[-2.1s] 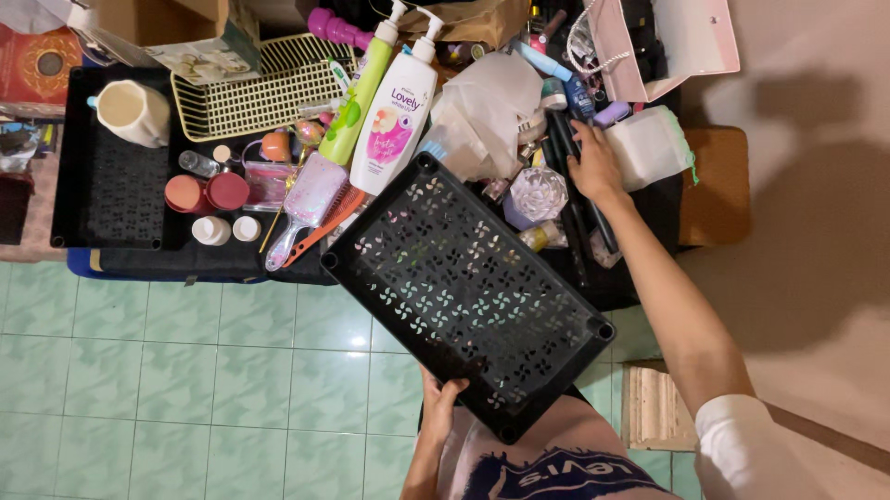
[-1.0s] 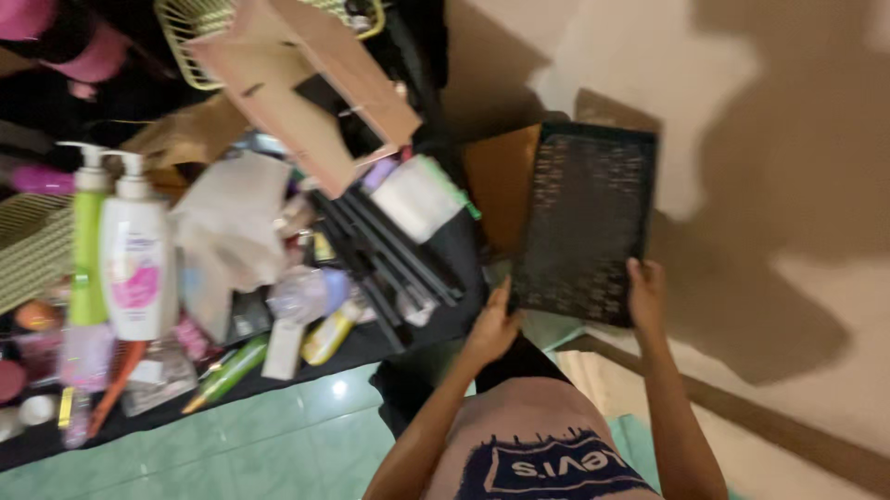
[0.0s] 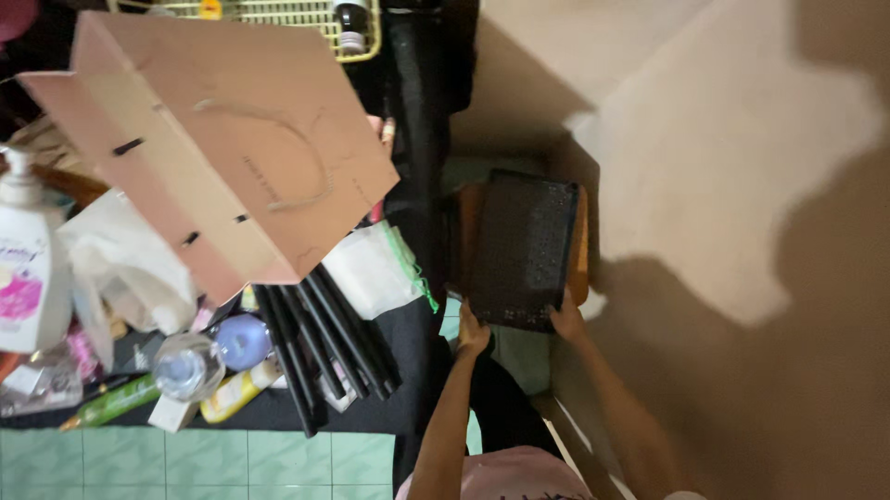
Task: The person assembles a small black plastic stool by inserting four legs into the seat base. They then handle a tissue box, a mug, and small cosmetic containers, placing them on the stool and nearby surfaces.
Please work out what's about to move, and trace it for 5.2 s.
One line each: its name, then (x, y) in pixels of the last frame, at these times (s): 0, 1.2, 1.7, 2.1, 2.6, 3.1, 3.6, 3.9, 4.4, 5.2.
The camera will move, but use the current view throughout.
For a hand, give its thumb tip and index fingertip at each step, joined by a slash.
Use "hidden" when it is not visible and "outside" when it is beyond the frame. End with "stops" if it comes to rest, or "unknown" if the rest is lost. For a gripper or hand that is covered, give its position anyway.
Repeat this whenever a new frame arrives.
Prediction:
black perforated plastic tray: (523, 251) (514, 190) stops
pink paper gift bag: (222, 146) (249, 115) (336, 164) (541, 253) (523, 273) (535, 279) (511, 303) (502, 270) stops
brown Zara paper bag: (49, 150) (49, 150) (49, 150) (49, 150) (49, 150) (49, 150) (49, 150) (49, 150) (49, 150) (92, 112)
left hand: (487, 315)/(463, 286) (289, 218)/(266, 156) (315, 270)/(257, 160) (489, 325)/(489, 252) (493, 317)/(489, 270) (508, 329)/(497, 280) (456, 334)/(450, 292) (191, 288)/(155, 239) (78, 163)/(89, 147) (126, 155)/(135, 137)
right hand: (540, 298)/(558, 266) (300, 195)/(276, 125) (380, 234)/(378, 162) (578, 318)/(585, 299) (551, 315)/(554, 291) (540, 316)/(562, 292) (514, 278)/(529, 241) (317, 244)/(314, 202) (84, 137)/(1, 73) (189, 190)/(174, 171)

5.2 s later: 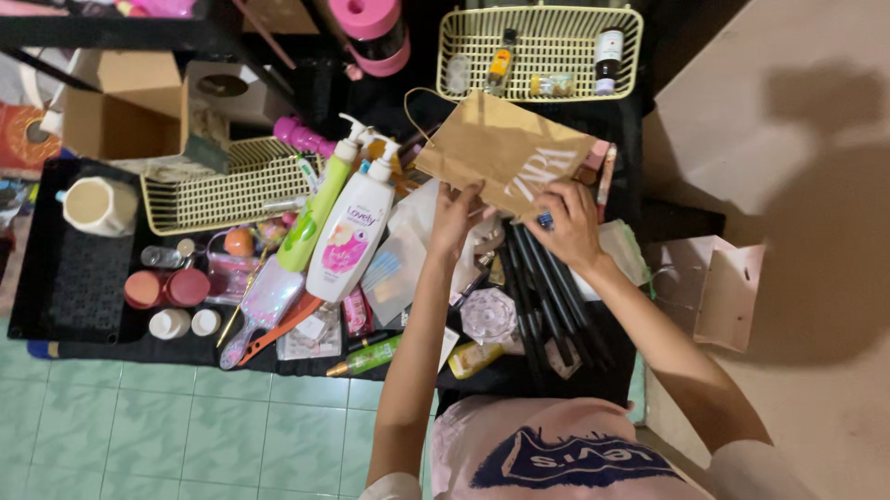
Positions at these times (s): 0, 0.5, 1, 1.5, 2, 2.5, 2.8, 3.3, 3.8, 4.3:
pink paper gift bag: (706, 289) (706, 289) (706, 289) (706, 289) (687, 287) (683, 292) (687, 297) (680, 299) (673, 295) (673, 295)
brown Zara paper bag: (503, 156) (611, 205) (751, 227) (797, 305) (741, 290) (730, 302) (722, 309) (719, 309) (722, 297) (722, 297)
left hand: (476, 184)/(464, 170) (570, 233)/(569, 196) (711, 275)/(670, 227) (717, 305)/(708, 288) (683, 349)/(683, 307) (689, 358)/(686, 308) (694, 362)/(687, 311) (697, 362)/(692, 319) (637, 300)/(634, 268) (520, 163)/(518, 132)
right hand: (528, 215)/(540, 201) (678, 261)/(711, 223) (828, 291)/(815, 270) (783, 363)/(782, 353) (730, 339)/(740, 332) (721, 334)/(729, 325) (743, 339)/(754, 324) (731, 332)/(736, 318) (726, 291)/(752, 261) (582, 187)/(593, 151)

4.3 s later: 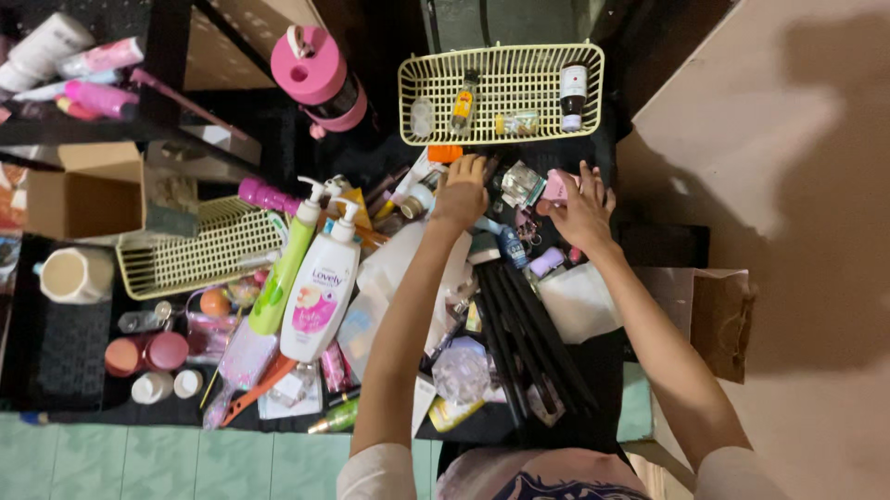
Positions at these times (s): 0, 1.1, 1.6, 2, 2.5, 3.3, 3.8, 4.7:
yellow basket with small bottles: (501, 94) (501, 94) (501, 94) (501, 94) (501, 94) (501, 94) (501, 94) (485, 110)
light blue tube: (487, 225) (473, 232) (476, 242) (477, 237) (469, 227) (512, 200) (488, 326) (469, 378)
silver blister packs: (521, 183) (484, 214) (488, 228) (490, 227) (487, 216) (528, 212) (505, 325) (494, 337)
small pink box: (559, 186) hidden hidden hidden hidden (492, 216) stops
maroon cosmetic tube: (469, 180) (469, 180) (485, 164) (491, 173) (445, 191) hidden hidden hidden
pink makeup pen: hidden hidden (560, 239) (559, 232) (559, 229) (540, 230) stops
left hand: (482, 188)/(478, 156) (459, 206)/(445, 189) (472, 192)/(466, 170) (467, 185)/(470, 176) (422, 206)/(422, 202) (468, 314)/(466, 311) (481, 301)/(484, 289) (414, 145)/(408, 130)
right hand: (553, 210)/(562, 171) (488, 222)/(491, 200) (491, 233)/(494, 204) (494, 232)/(496, 202) (492, 254)/(499, 196) (516, 234)/(525, 218) (494, 346)/(510, 313) (574, 139)/(576, 123)

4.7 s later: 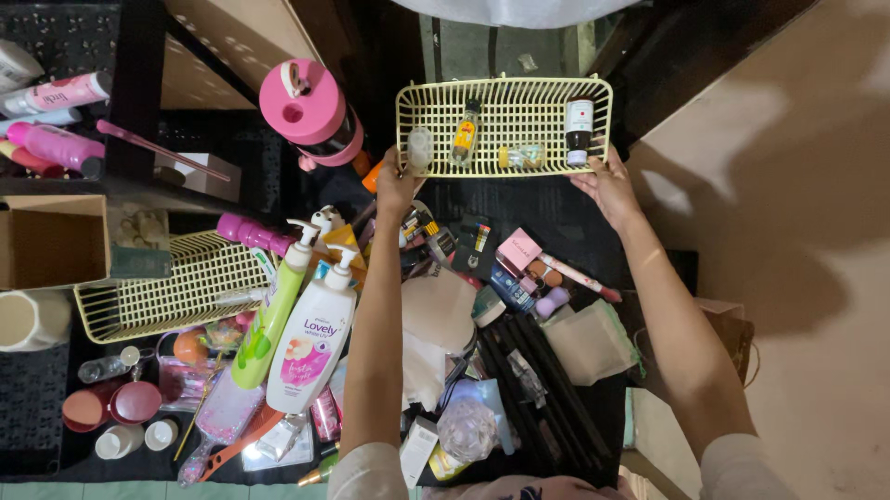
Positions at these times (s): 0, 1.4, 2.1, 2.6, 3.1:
yellow basket with small bottles: (503, 128) (499, 127) (500, 119) (568, 229) (493, 389)
left hand: (419, 161)/(413, 145) (405, 151)/(391, 149) (380, 125)/(392, 134) (422, 229)/(425, 202) (366, 433)/(333, 374)
right hand: (593, 155)/(594, 136) (599, 130)/(579, 136) (617, 97)/(594, 100) (717, 218)/(683, 208) (669, 321)/(644, 296)

